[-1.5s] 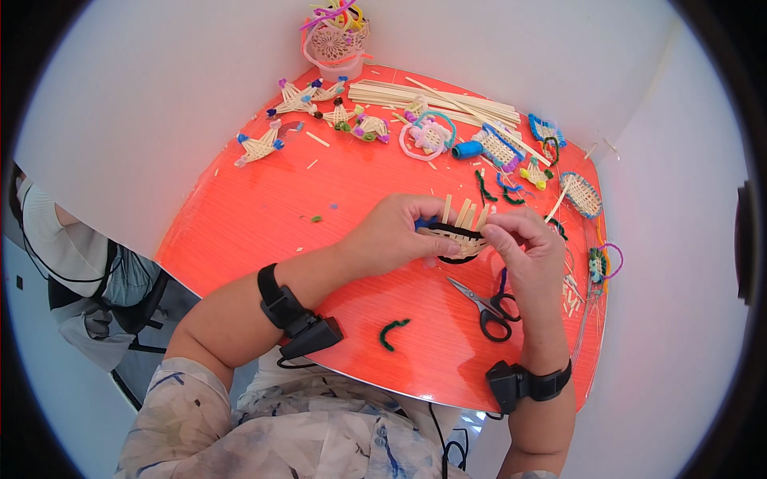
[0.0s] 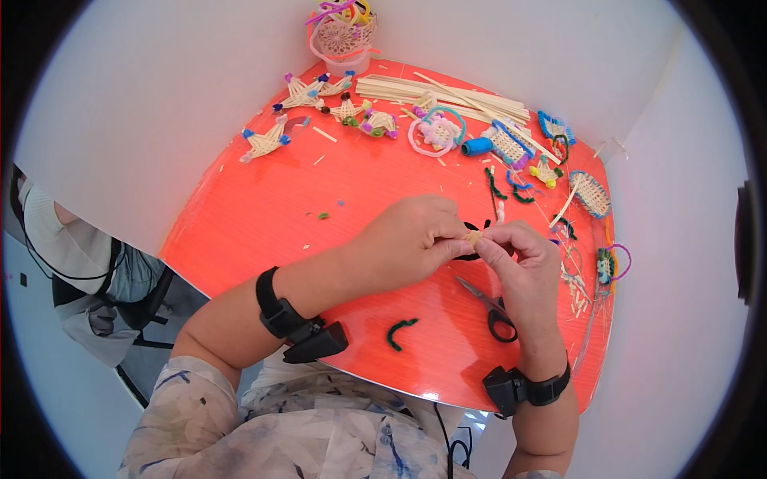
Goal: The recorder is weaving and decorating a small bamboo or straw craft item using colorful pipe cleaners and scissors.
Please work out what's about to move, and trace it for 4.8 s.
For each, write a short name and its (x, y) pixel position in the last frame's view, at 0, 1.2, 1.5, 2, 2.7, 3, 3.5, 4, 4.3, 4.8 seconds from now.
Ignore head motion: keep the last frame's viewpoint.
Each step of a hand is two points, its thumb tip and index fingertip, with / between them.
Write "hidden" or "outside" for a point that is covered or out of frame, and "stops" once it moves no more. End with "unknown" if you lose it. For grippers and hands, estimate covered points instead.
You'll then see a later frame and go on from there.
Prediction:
woven bamboo piece with black trim: (471, 242) (465, 244) (467, 244) (467, 256) (454, 222) (452, 220) (469, 231) (469, 238) (459, 229) (439, 188)
left hand: (465, 250)/(465, 245) (462, 241)/(465, 236) (466, 241)/(467, 233) (465, 250)/(466, 244) (452, 207)/(455, 204) (451, 200)/(453, 197) (470, 228)/(467, 222) (465, 235)/(465, 230) (455, 206)/(455, 209) (419, 159)/(425, 160)
right hand: (480, 245)/(481, 241) (483, 234)/(483, 237) (482, 235)/(482, 239) (477, 251)/(474, 253) (480, 236)/(467, 212) (472, 243)/(464, 206) (484, 233)/(480, 228) (481, 243)/(481, 242) (487, 236)/(483, 214) (505, 224)/(497, 207)

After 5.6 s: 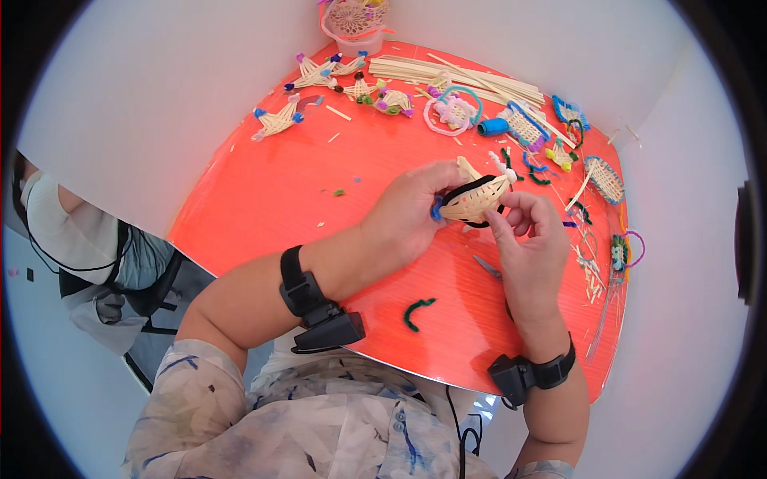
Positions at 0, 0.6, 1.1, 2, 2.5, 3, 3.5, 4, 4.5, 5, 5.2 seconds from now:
woven bamboo piece with black trim: (475, 198) (473, 193) (492, 206) (479, 172) (492, 214) (487, 211) (487, 206) (488, 223) (486, 244) stops
purple pipe cleaner: (568, 224) (568, 224) (568, 224) (568, 224) (568, 224) (568, 224) (545, 243) (581, 203) (567, 204) (556, 211) (556, 211)
left hand: (460, 171)/(474, 181) (459, 165)/(472, 170) (475, 217)/(473, 213) (455, 181)/(459, 176) (472, 220)/(476, 216) (469, 216)/(469, 213) (470, 210)/(467, 204) (466, 217)/(468, 213) (470, 241)/(471, 238) (469, 233)/(473, 231) (468, 234)/(472, 232)
right hand: (491, 216)/(506, 203) (488, 215)/(503, 201) (497, 224)/(506, 210) outside unknown

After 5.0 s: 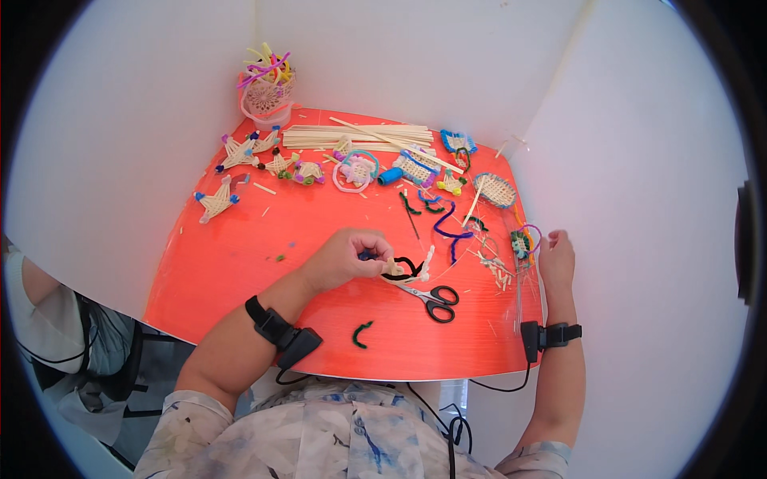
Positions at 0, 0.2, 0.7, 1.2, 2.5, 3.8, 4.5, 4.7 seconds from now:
woven bamboo piece with black trim: (403, 268) (403, 268) (402, 266) (401, 265) (377, 232) (395, 258) (392, 266) (394, 269)
orange pipe cleaner: hidden hidden (550, 210) hidden (536, 236) (392, 220) (390, 239) (393, 239)
left hand: (385, 267)/(388, 265) (385, 268)/(388, 266) (383, 266)/(386, 262) (383, 264)/(386, 260) (355, 213)/(362, 218) (387, 246)/(391, 246) (389, 244)/(392, 243) (392, 253)/(395, 248)
right hand: (549, 235)/(556, 228) (530, 255)/(536, 254) (566, 232)/(564, 235) (533, 218)/(541, 214) (548, 253)/(557, 248) (408, 223)/(409, 218) (406, 240)/(398, 234) (409, 238)/(401, 231)

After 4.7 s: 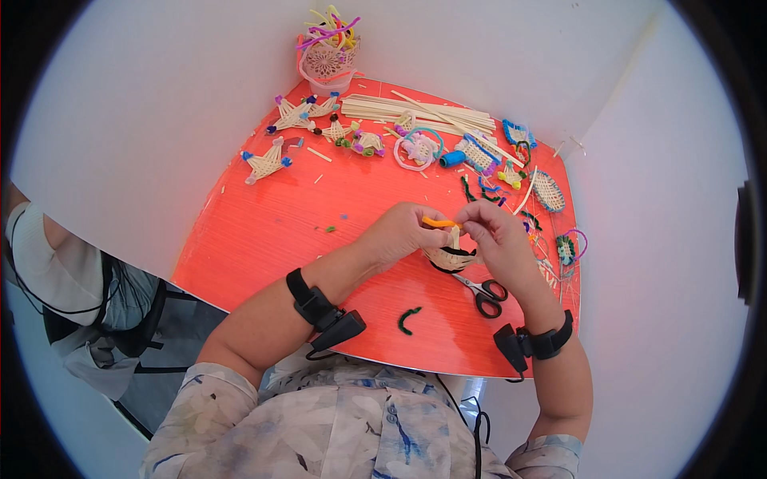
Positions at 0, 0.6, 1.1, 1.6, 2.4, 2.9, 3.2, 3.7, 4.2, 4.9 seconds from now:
woven bamboo piece with black trim: (449, 255) (454, 249) (452, 243) (450, 257) (445, 251) (450, 278) (448, 278) (451, 276) (454, 267) (449, 257)
orange pipe cleaner: (453, 224) (478, 227) (476, 228) (520, 197) (537, 228) (463, 262) (465, 263) (471, 261) (497, 292) (465, 236)
left hand: (450, 238)/(453, 234) (448, 238)/(451, 239) (445, 230)/(449, 230) (453, 242)/(449, 239) (447, 230)/(444, 228) (455, 257)/(457, 252) (455, 267)/(456, 259) (457, 270)/(457, 237) (456, 258)/(453, 228) (456, 244)/(448, 217)
right hand: (469, 225)/(462, 218) (490, 225)/(489, 221) (490, 228)/(486, 222) (466, 238)/(462, 229) (475, 250)/(474, 240) (471, 255)/(467, 249) (469, 255)/(465, 252) (470, 250)/(471, 259) (464, 252)/(462, 254) (465, 246)/(470, 250)

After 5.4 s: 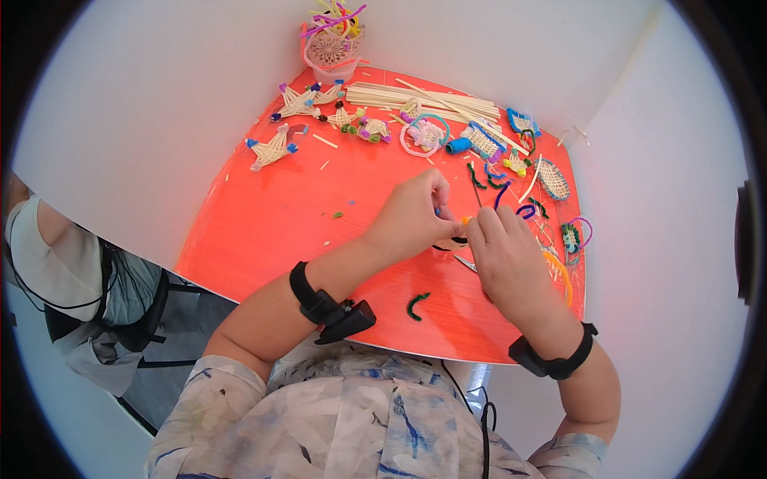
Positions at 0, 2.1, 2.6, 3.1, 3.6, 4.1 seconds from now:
woven bamboo piece with black trim: (452, 241) (442, 190) (439, 185) (442, 188) (443, 186) (448, 193)
orange pipe cleaner: (552, 263) (482, 134) (473, 132) (481, 150) (489, 179) (493, 190)
black-handled scissors: (475, 271) (485, 278) (494, 281) (490, 220) (469, 227) (473, 227)
left hand: (458, 227)/(443, 202) (425, 167)/(436, 167) (420, 162)/(428, 164) (433, 169)/(441, 168) (440, 192)/(439, 182) (444, 201)/(444, 190)
right hand: (482, 244)/(479, 231) (496, 288)/(498, 272) (502, 290)/(500, 268) (484, 227)/(481, 207) (452, 236)/(453, 223) (459, 234)/(457, 229)

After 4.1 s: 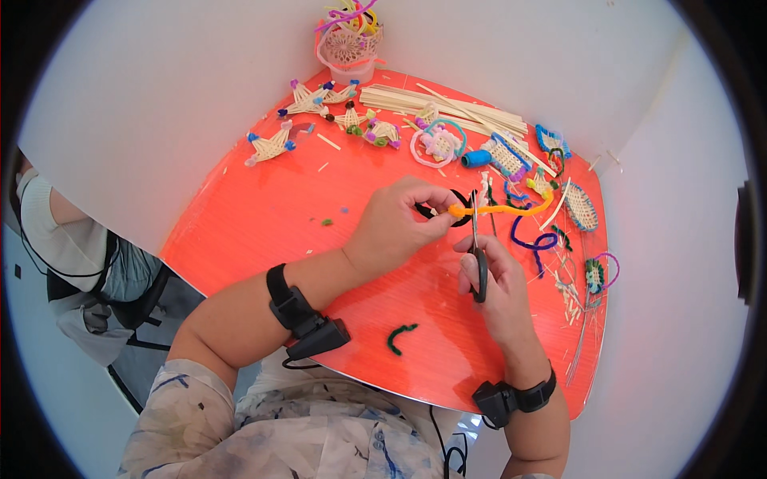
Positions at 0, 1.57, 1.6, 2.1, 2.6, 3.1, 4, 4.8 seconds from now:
woven bamboo piece with black trim: (453, 208) (449, 217) (449, 218) (446, 208) (446, 206) (430, 175) (467, 225) (486, 235)
orange pipe cleaner: (508, 210) (485, 210) (488, 206) (486, 203) (482, 202) (494, 210) stops
black-handled scissors: (478, 251) (470, 257) (470, 258) (471, 257) (474, 255) (492, 254) (468, 279) (468, 279)
left hand: (447, 218)/(449, 205) (440, 218)/(447, 209) (440, 221)/(448, 213) (438, 212)/(445, 204) (438, 210)/(443, 201) (420, 177)/(424, 167) (449, 252)/(461, 249) (451, 257)/(467, 245)
right hand: (460, 258)/(460, 252) (456, 258)/(451, 265) (456, 258)/(451, 264) (458, 259)/(453, 264) (461, 254)/(454, 256) (485, 241)/(488, 236) (471, 265)/(474, 241) (469, 268)/(479, 249)

